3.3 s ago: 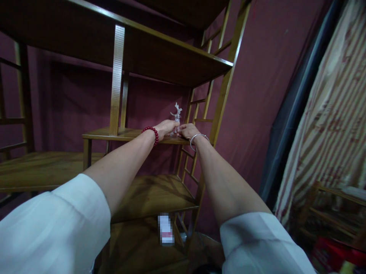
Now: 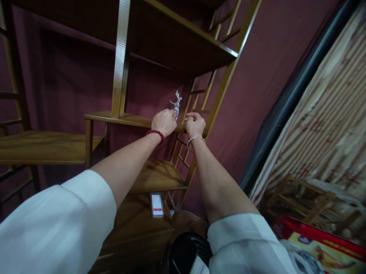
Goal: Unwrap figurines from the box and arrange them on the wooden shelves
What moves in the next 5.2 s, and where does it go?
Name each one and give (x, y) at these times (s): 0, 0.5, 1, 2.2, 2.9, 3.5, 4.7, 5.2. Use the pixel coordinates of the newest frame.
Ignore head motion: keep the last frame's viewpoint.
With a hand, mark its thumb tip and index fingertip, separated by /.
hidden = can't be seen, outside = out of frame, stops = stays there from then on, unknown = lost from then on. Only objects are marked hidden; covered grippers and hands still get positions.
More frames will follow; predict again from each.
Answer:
left hand: (172, 118)/(176, 120) (167, 150)/(177, 138) (125, 210)/(132, 209) (67, 256)/(73, 234) unknown
right hand: (191, 119)/(187, 115) (193, 131)/(190, 124) (135, 204)/(129, 194) (68, 268)/(72, 257) outside/(71, 256) outside/(72, 256) outside/(72, 257) outside/(72, 256)

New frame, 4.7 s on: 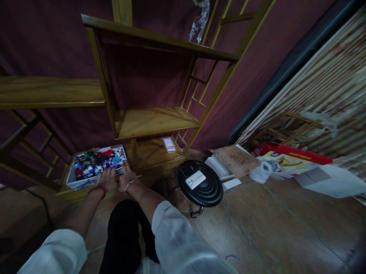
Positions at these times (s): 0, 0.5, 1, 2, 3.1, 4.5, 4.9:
left hand: (117, 180)/(115, 168) (117, 180)/(115, 168) (117, 180)/(115, 169) (116, 181)/(115, 168) (114, 178)/(115, 170) (102, 167)/(96, 167) (99, 168)/(102, 165)
right hand: (119, 189)/(121, 178) (119, 191)/(121, 178) (120, 191)/(121, 178) (119, 191)/(121, 178) (114, 169)/(113, 168) unknown

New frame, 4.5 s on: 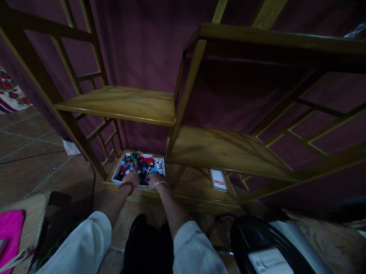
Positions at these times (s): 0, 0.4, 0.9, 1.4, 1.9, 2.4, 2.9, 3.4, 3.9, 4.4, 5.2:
green caped figurine: (133, 161) (133, 161) (133, 161) (134, 162) (134, 162) (135, 162) (141, 163) (147, 165) stops
left hand: (141, 176)/(136, 173) (138, 176)/(141, 174) (139, 175)/(141, 174) (138, 170)/(134, 169) stops

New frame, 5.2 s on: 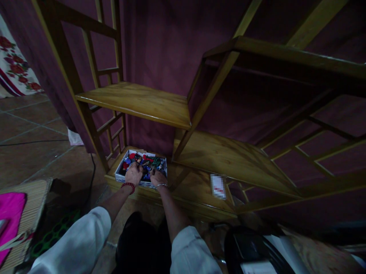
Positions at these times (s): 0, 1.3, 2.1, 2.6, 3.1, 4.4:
green caped figurine: (152, 166) (149, 163) (145, 166) (143, 171) (146, 177) (159, 216)
left hand: (140, 166)/(139, 166) (140, 169)/(141, 166) (139, 167)/(140, 168) (135, 173)/(136, 171) (138, 188)/(138, 180) (151, 251)/(147, 215)
right hand: (152, 171)/(153, 174) (152, 170)/(151, 172) (150, 173)/(149, 173) (149, 180)/(148, 177) (149, 186)/(150, 179) (168, 221)/(164, 206)

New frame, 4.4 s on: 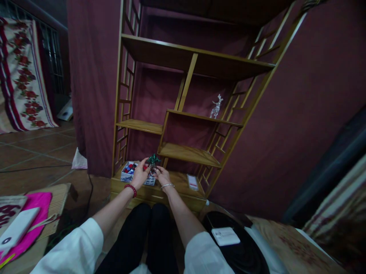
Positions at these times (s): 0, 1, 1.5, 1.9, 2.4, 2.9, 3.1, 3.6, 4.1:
green caped figurine: (153, 164) (163, 154) (172, 147) (179, 145) (188, 142) (196, 138) (199, 136) (208, 126) (215, 120)
left hand: (151, 168)/(149, 158) (162, 156)/(159, 150) (169, 152)/(168, 144) (175, 149)/(173, 141) (184, 146)/(181, 143) (192, 141)/(189, 138) (196, 138)/(194, 135) (205, 128)/(205, 125) (214, 122)/(212, 119)
right hand: (156, 170)/(155, 167) (165, 160)/(167, 161) (173, 156)/(176, 154) (181, 155)/(182, 151) (191, 151)/(191, 148) (198, 147)/(198, 145) (201, 144)/(201, 142) (209, 135)/(209, 133) (215, 129)/(215, 127)

